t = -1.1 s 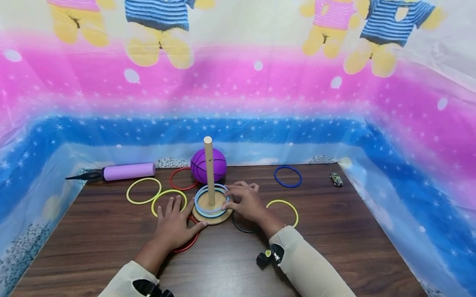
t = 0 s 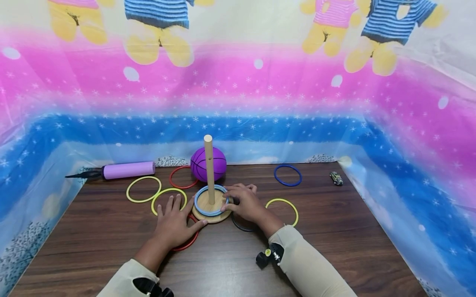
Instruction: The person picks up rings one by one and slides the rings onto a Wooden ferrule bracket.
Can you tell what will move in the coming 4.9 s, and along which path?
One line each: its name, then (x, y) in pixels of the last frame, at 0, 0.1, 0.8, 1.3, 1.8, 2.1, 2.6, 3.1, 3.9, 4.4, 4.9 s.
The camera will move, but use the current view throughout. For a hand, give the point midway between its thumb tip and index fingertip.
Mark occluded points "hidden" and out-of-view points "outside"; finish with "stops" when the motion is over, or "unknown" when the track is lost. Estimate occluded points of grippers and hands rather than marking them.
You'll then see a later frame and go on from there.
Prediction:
right hand: (219, 200) (219, 201) (219, 199) (228, 192) (250, 182) (262, 179) (275, 176) (281, 176) stops

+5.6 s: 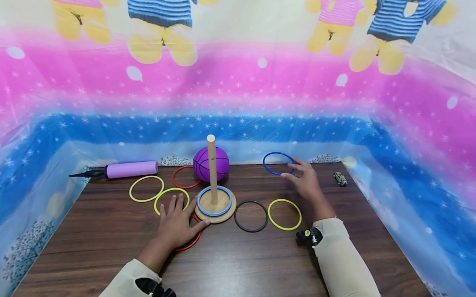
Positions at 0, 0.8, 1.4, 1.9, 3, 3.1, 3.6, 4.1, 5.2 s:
dark blue plastic ring: (279, 163) (258, 155) (244, 146) (225, 143) (213, 178) (213, 180) (214, 189) (214, 195) (215, 198)
right hand: (279, 168) (259, 163) (246, 154) (231, 153) (218, 184) (218, 186) (219, 193) (219, 197) (219, 200)

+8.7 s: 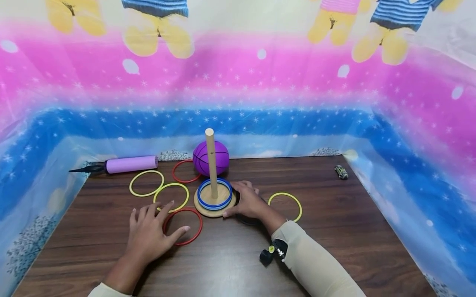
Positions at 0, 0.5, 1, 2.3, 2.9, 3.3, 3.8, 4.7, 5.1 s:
red plastic ring: (183, 226) (183, 226) (184, 227) (177, 213) (173, 183) (173, 164) (171, 145) (203, 145) (210, 163)
left hand: (180, 210) (185, 223) (187, 226) (179, 211) (175, 183) (175, 167) (173, 146) (200, 146) (207, 162)

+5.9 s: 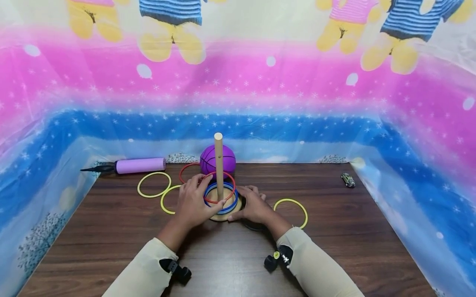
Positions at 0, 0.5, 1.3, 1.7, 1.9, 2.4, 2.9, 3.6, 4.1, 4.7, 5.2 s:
left hand: (215, 186) (217, 190) (219, 192) (219, 192) (219, 192) (219, 193) (216, 191) (195, 181) (193, 176) stops

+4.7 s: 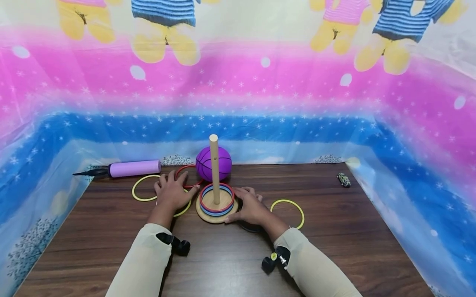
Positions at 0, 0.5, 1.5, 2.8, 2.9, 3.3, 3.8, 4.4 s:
red plastic ring: (189, 176) (189, 176) (186, 177) (175, 160) (174, 156) (175, 147) (183, 134) (203, 142)
left hand: (190, 176) (191, 177) (189, 175) (178, 161) (176, 158) (176, 150) (182, 139) (200, 148)

